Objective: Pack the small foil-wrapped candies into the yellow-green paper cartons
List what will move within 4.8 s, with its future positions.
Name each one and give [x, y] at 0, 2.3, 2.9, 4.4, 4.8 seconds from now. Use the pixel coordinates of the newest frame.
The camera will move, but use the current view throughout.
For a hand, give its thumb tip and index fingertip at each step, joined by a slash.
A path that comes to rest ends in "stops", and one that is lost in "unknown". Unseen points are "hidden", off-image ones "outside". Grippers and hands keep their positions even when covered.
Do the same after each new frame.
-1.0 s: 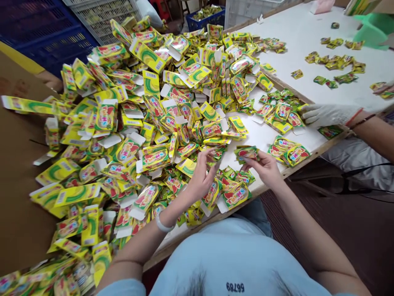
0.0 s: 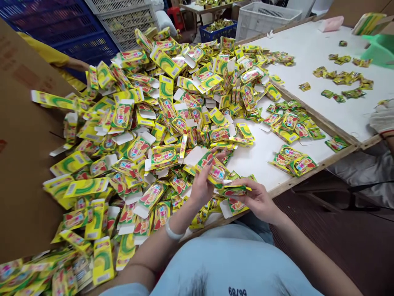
yellow-green paper carton: [211, 169] [284, 142] [263, 145] stops
yellow-green paper carton: [234, 206] [234, 206] [234, 206] [234, 173] [237, 181]
bunch of foil-wrapped candies: hidden hidden [227, 157] [253, 174] [259, 160]
left hand: [213, 167]/[220, 159] [208, 153]/[215, 153] [219, 161]/[225, 160] [230, 185]/[247, 170] [249, 195]/[244, 186]
right hand: [239, 195]/[232, 189] [248, 154]/[243, 150] [237, 166]/[230, 162] [255, 176]/[246, 174] [264, 167]/[262, 159]

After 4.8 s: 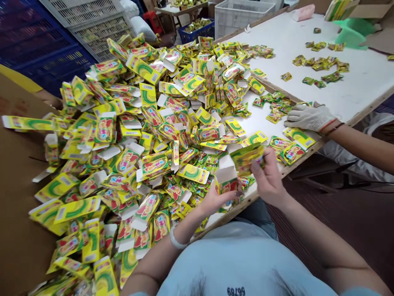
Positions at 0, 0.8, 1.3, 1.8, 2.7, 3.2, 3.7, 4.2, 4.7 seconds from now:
yellow-green paper carton: [228, 181] [230, 196] [233, 203] [239, 205] [240, 189] [257, 151] [263, 155] [247, 164] [247, 164]
bunch of foil-wrapped candies: [247, 156] [236, 177] [238, 184] hidden hidden hidden hidden hidden hidden
left hand: [241, 192]/[238, 184] [245, 210]/[238, 204] [245, 218]/[236, 217] [249, 222]/[242, 212] [254, 202]/[248, 180] [257, 158]/[255, 142] [262, 163]/[263, 147] [227, 157]/[232, 150] [200, 144]/[200, 141]
right hand: [252, 163]/[251, 155] [239, 185]/[236, 180] [239, 195]/[234, 188] [242, 199]/[237, 202] [256, 177]/[251, 179] [263, 99]/[280, 92] [240, 112]/[248, 102] [222, 135]/[224, 123] [229, 148]/[224, 140]

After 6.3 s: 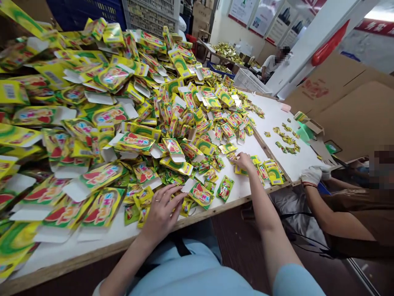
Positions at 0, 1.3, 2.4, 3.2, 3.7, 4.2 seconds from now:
yellow-green paper carton: [199, 193] [199, 193] hidden [198, 241] [200, 238] [257, 177]
bunch of foil-wrapped candies: hidden [223, 187] [206, 226] [206, 235] hidden hidden
left hand: [178, 201]/[186, 195] [218, 183]/[219, 195] unknown
right hand: [231, 160]/[236, 158] [224, 189]/[223, 190] [207, 230]/[204, 223] [211, 237]/[207, 238] [212, 260]/[199, 253] [240, 180]/[245, 175]

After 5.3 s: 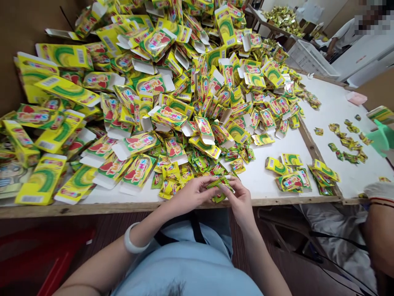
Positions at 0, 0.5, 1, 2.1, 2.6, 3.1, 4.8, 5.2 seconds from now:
yellow-green paper carton: [204, 130] [206, 130] [221, 182] [200, 231] [201, 239] [282, 167] stops
yellow-green paper carton: [205, 147] [205, 147] [205, 147] [205, 147] [205, 147] [205, 147] [210, 147] [216, 171]
bunch of foil-wrapped candies: [220, 185] [245, 185] [234, 193] [224, 215] hidden hidden hidden hidden
bunch of foil-wrapped candies: hidden hidden hidden hidden hidden [226, 179] [241, 182] [266, 169]
left hand: [218, 186]/[220, 184] [201, 141]/[213, 130] [217, 172]/[221, 166] [222, 249]/[233, 197] [227, 268]/[233, 201] [202, 185]/[208, 176] [212, 157]/[209, 140] [227, 182]/[227, 176]
right hand: [221, 186]/[222, 187] [239, 189]/[238, 188] [237, 192]/[234, 189] [226, 218]/[215, 218] [224, 244]/[216, 247] unknown

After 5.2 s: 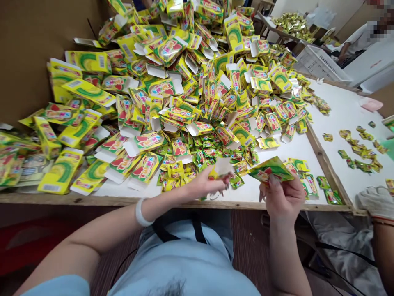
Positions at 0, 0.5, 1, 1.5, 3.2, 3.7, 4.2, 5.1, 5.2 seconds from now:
yellow-green paper carton: [220, 170] [221, 199] [228, 206] [298, 179] hidden hidden hidden hidden hidden
yellow-green paper carton: [199, 128] [199, 128] [199, 128] [199, 128] [205, 131] [205, 146] [204, 170] hidden hidden
bunch of foil-wrapped candies: [270, 171] [230, 197] hidden hidden hidden hidden hidden hidden hidden
bunch of foil-wrapped candies: hidden hidden hidden hidden [227, 149] [214, 155] hidden hidden hidden
bunch of foil-wrapped candies: hidden hidden hidden hidden hidden hidden hidden [238, 164] [223, 169]
left hand: [230, 181]/[230, 176] [237, 227]/[232, 209] [238, 242]/[239, 209] [207, 172]/[210, 166] [211, 132]/[209, 129] unknown
right hand: [268, 179]/[273, 173] [241, 200]/[225, 200] [234, 222]/[225, 223] [255, 170]/[261, 170] [226, 152]/[229, 152] [205, 156]/[204, 154] [209, 172]/[205, 178] [237, 165]/[235, 159] [228, 172]/[225, 164]

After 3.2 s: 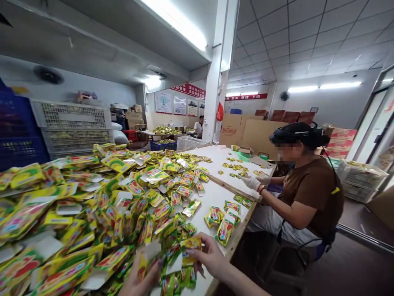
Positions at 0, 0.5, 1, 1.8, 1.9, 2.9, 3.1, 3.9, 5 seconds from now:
yellow-green paper carton: [148, 259] [159, 285] outside hidden hidden hidden hidden hidden hidden
yellow-green paper carton: hidden hidden [128, 266] [128, 266] [128, 266] [128, 266] [128, 266] [189, 257] outside
bunch of foil-wrapped candies: [191, 249] [180, 282] hidden hidden hidden hidden hidden hidden hidden
bunch of foil-wrapped candies: hidden hidden hidden [214, 254] [205, 288] [196, 290] [206, 274] [211, 262] outside
right hand: [193, 254]/[195, 250] outside outside [214, 257]/[207, 251] [214, 282]/[202, 275] [200, 295]/[188, 284] [204, 285]/[198, 282] [211, 257]/[203, 262] outside

